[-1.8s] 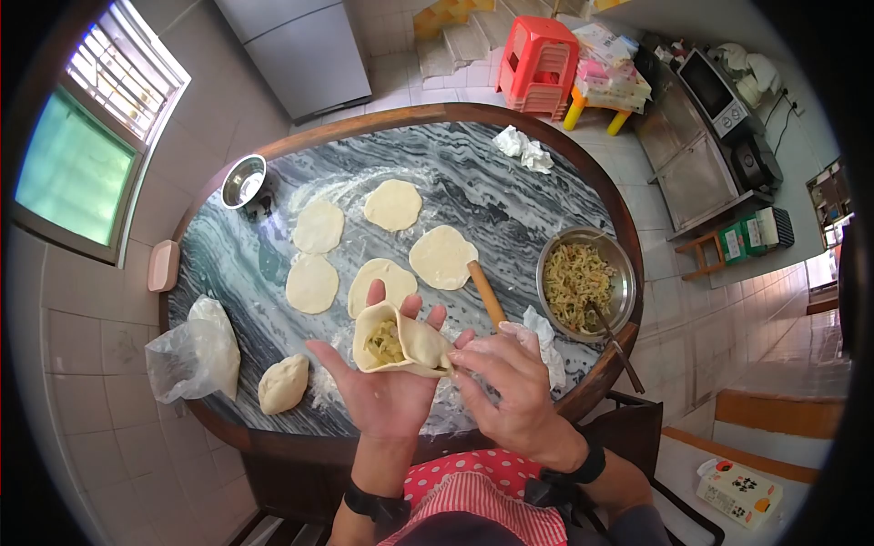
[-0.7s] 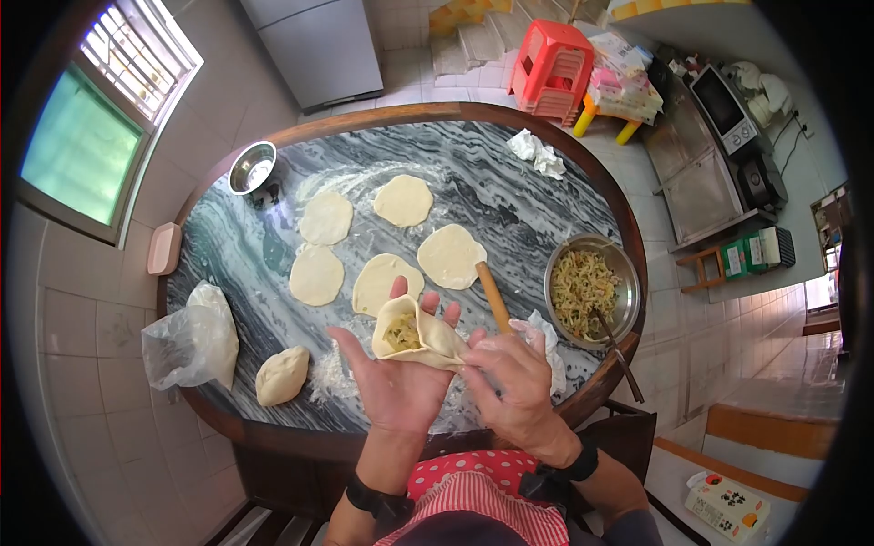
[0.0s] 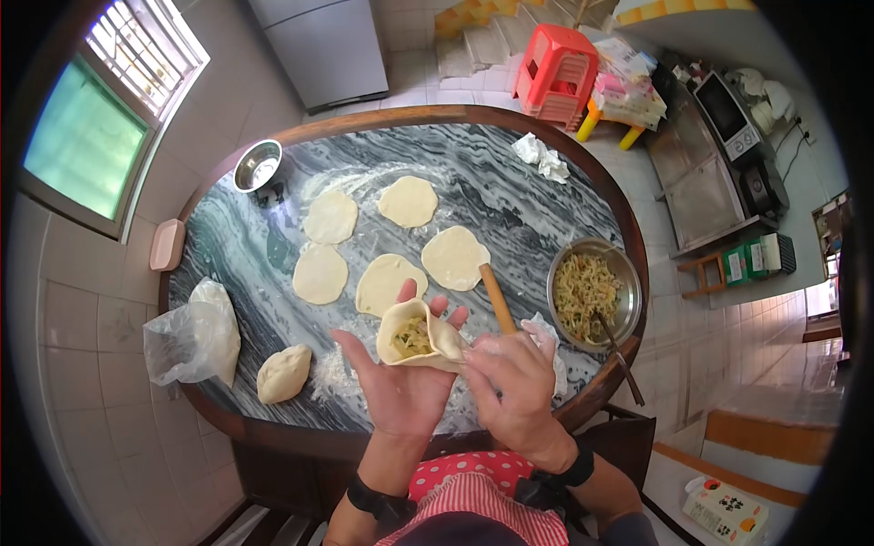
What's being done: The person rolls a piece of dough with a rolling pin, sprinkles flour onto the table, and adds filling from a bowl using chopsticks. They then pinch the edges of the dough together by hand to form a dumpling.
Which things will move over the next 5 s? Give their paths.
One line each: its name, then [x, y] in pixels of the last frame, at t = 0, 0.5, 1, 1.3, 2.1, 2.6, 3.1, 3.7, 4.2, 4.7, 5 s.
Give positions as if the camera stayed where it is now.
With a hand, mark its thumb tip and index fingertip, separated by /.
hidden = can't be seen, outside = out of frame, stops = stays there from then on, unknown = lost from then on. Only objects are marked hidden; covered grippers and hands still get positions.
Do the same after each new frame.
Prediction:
filled dough dumpling: [419, 339] [427, 337] [433, 338] [431, 339] [436, 340] [436, 342] [439, 342] [443, 342] stops
left hand: [332, 331]/[407, 283] [346, 328]/[427, 284] [355, 329]/[441, 288] [360, 324]/[442, 293] [370, 321]/[448, 301] [373, 321]/[452, 299] [377, 321]/[456, 295] [379, 321]/[459, 296] [374, 321]/[458, 294] [378, 321]/[465, 296] [380, 320]/[467, 297]
right hand: [468, 372]/[471, 353] [464, 371]/[465, 351] [454, 362]/[464, 331] [465, 356]/[463, 343] [462, 355]/[470, 330] [451, 350]/[454, 335] [443, 345]/[454, 323] [444, 349]/[445, 328] [435, 347]/[437, 330] [428, 343]/[432, 326] [434, 338]/[433, 331]

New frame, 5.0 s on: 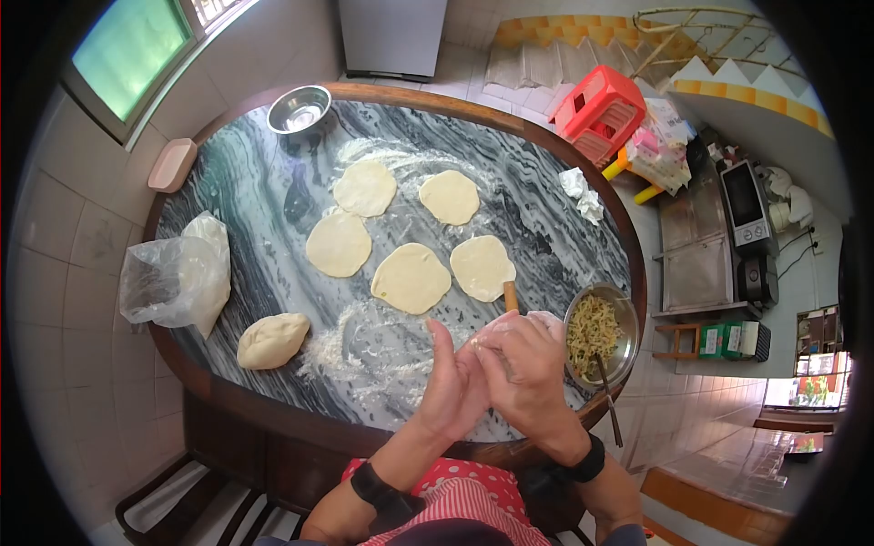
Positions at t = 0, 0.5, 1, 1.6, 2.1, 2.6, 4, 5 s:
filled dough dumpling: [494, 358] [494, 346] [537, 372] [547, 392] [553, 424] [549, 422] [516, 416] [517, 422]
left hand: [428, 318]/[516, 316] [429, 308]/[479, 298] [531, 366]/[536, 322] [527, 404]/[535, 341] [531, 450]/[546, 381] [517, 437]/[530, 378] [506, 426]/[518, 377] [457, 366]/[543, 386]
right hand: [484, 351]/[488, 345] [532, 376]/[548, 346] [567, 389]/[579, 376] [587, 419]/[597, 394] [592, 436]/[610, 432] [586, 450]/[600, 430] [560, 434]/[571, 418] [542, 436]/[549, 423]

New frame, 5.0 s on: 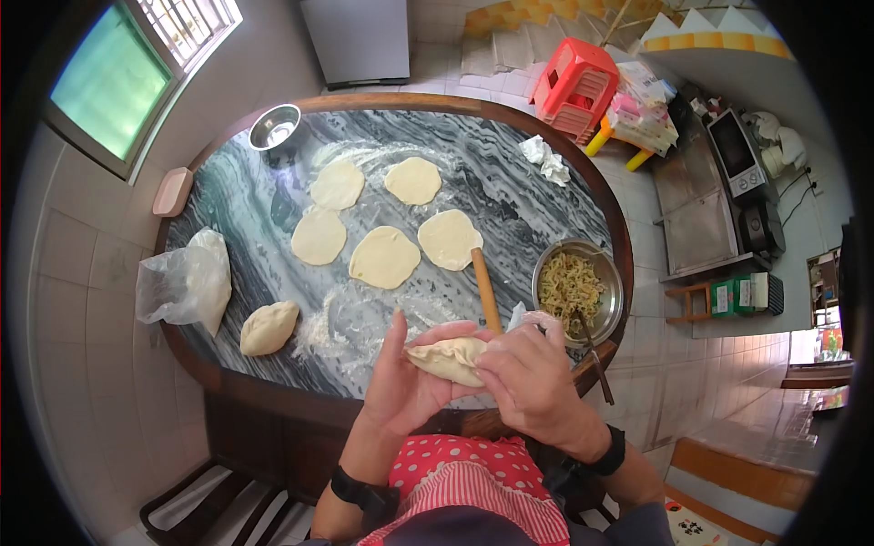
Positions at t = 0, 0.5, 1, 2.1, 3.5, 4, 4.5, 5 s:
filled dough dumpling: [452, 360] [451, 368] [455, 365] hidden [457, 354] [452, 363] [428, 385] [393, 383]
left hand: [391, 310]/[476, 324] [385, 316]/[481, 334] [391, 316]/[483, 333] [395, 323]/[491, 326] [394, 318]/[460, 310] [392, 318]/[468, 329] [375, 342]/[450, 351] [337, 349]/[405, 352]
right hand: [483, 377]/[483, 359] [472, 386]/[472, 368] [474, 382]/[474, 358] [451, 372]/[445, 360] [501, 361]/[504, 331] [500, 367]/[497, 352] [464, 380]/[449, 355] [440, 384]/[435, 369]

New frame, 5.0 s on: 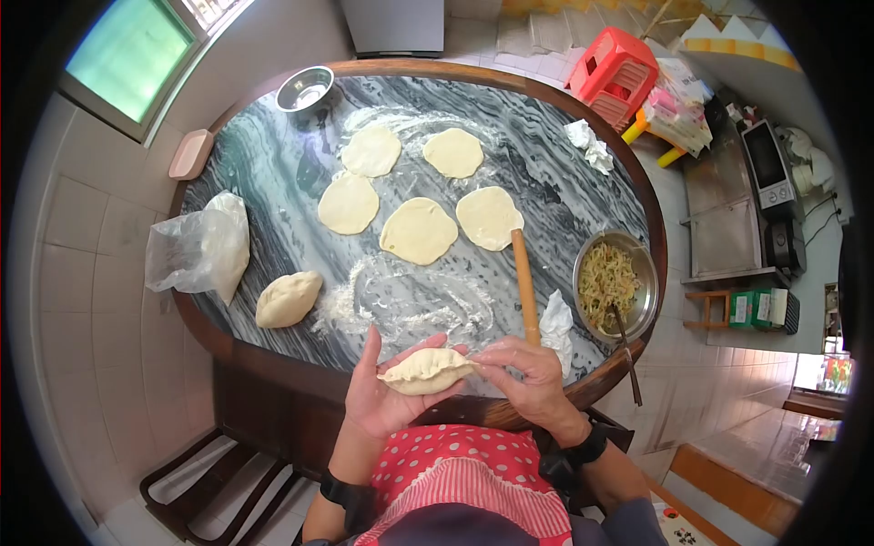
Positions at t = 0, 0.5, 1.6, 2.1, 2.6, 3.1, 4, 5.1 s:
filled dough dumpling: [427, 370] [367, 355] [389, 338] [374, 307] [353, 310] [356, 312] [357, 307] [347, 308]
left hand: [367, 328]/[442, 336] [313, 309]/[385, 321] [323, 330]/[376, 351] [307, 305]/[350, 312] [332, 327]/[324, 294] [334, 314]/[336, 303] [350, 324]/[351, 303] [328, 315]/[330, 304]
right hand: [480, 374]/[476, 357] [425, 363]/[419, 350] [379, 349]/[381, 334] [366, 320]/[373, 304] [386, 339]/[383, 305] [381, 331]/[381, 318] [368, 322]/[365, 301] [351, 326]/[348, 310]

